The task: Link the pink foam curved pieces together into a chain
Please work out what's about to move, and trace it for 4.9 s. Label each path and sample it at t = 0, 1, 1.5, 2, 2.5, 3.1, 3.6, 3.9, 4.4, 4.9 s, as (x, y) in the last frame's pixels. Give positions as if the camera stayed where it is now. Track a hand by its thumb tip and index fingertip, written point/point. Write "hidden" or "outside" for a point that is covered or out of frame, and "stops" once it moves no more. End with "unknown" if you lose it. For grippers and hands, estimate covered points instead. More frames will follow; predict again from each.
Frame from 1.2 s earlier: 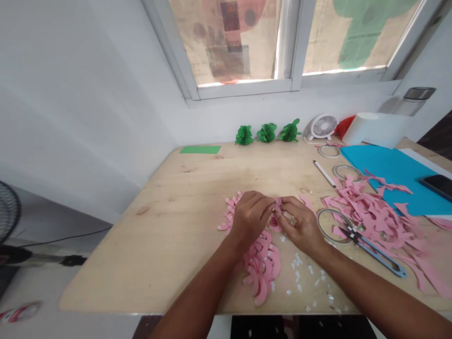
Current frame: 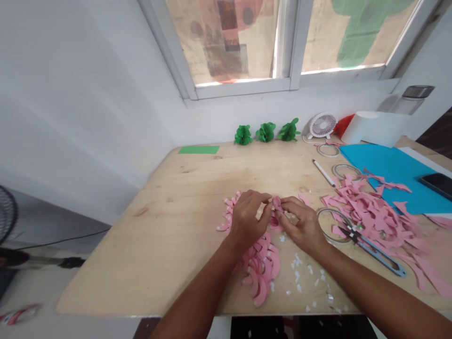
left hand: (270, 206)/(273, 202) (271, 205)/(275, 201) (271, 204)/(273, 206) (270, 206)/(273, 208) (271, 206)/(274, 205) (272, 206)/(273, 205) (271, 206)/(273, 195) (275, 212)/(276, 203) (278, 214)/(281, 205) (279, 215)/(279, 204)
right hand: (279, 213)/(275, 217) (280, 211)/(278, 217) (279, 210)/(278, 217) (280, 211)/(278, 217) (278, 213)/(275, 218) (279, 214)/(276, 217) (278, 210)/(279, 216) (283, 204)/(282, 211) stops

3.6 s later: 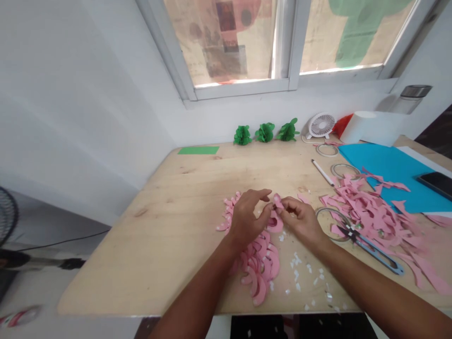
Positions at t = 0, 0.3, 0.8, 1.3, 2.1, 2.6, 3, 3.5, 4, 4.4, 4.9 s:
left hand: (269, 206)/(271, 195) (273, 212)/(275, 202) (277, 214)/(279, 205) (277, 215)/(277, 204) (275, 215)/(275, 209) (272, 206)/(275, 203) (274, 207)/(276, 206) (272, 206)/(275, 208) (273, 207)/(275, 207) (270, 207)/(275, 208) (269, 204)/(271, 206)

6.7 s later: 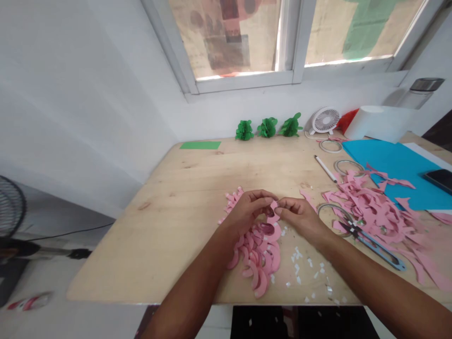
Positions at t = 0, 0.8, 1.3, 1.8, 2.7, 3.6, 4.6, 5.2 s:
pink foam chain of curved pieces: (273, 219) (277, 225) (277, 226) (278, 222) (280, 208) (275, 201) (281, 193) (282, 192)
left hand: (273, 201)/(277, 201) (275, 206)/(276, 205) (275, 206)/(274, 207) (273, 199)/(276, 199) (282, 208)/(278, 204) (275, 201)/(272, 197) stops
right hand: (275, 210)/(277, 218) (277, 214)/(272, 217) (275, 213)/(271, 219) (277, 210)/(274, 217) (283, 197)/(283, 204) (278, 207)/(283, 211) (280, 202)/(289, 208) (281, 202)/(291, 208)

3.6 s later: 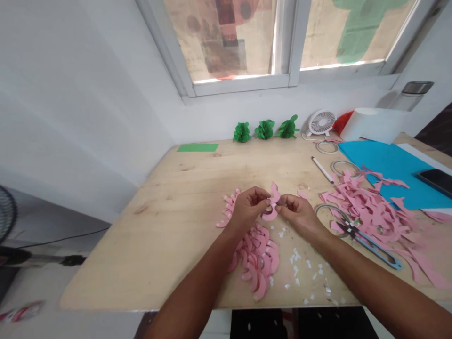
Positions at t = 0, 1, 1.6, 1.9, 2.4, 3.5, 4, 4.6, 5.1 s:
pink foam chain of curved pieces: (273, 202) (279, 194) stops
left hand: (273, 203)/(270, 199) (273, 204)/(278, 202) (271, 204)/(274, 205) (271, 204)/(275, 208) (269, 206)/(272, 209) (273, 204)/(278, 203) (273, 203)/(277, 203) (273, 204)/(275, 207) (272, 202)/(275, 199)

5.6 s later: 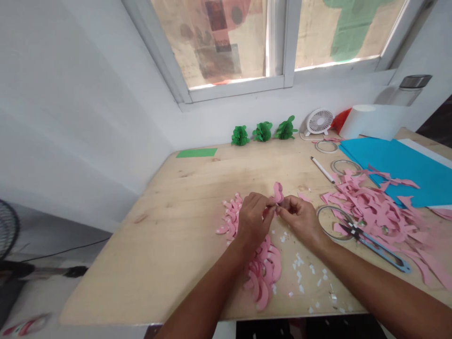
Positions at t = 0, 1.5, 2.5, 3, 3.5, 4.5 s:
left hand: (274, 206)/(276, 209) (260, 198)/(263, 198) (277, 211)/(277, 201) (277, 212)/(277, 204) (277, 211)/(276, 203) (275, 208)/(276, 204)
right hand: (278, 209)/(284, 215) (279, 203)/(287, 209) (279, 205)/(278, 205) (278, 204)/(278, 212) stops

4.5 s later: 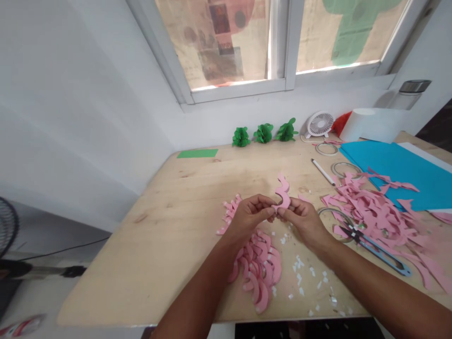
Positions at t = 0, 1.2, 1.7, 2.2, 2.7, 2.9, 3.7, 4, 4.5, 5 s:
left hand: (276, 209)/(277, 205) (270, 209)/(274, 209) (270, 206)/(272, 205) (272, 207)/(276, 204) (271, 207)/(275, 204) (270, 208)/(275, 204) (272, 207)/(275, 203) (270, 208)/(275, 203) (269, 205)/(272, 204) (275, 219)/(282, 220)

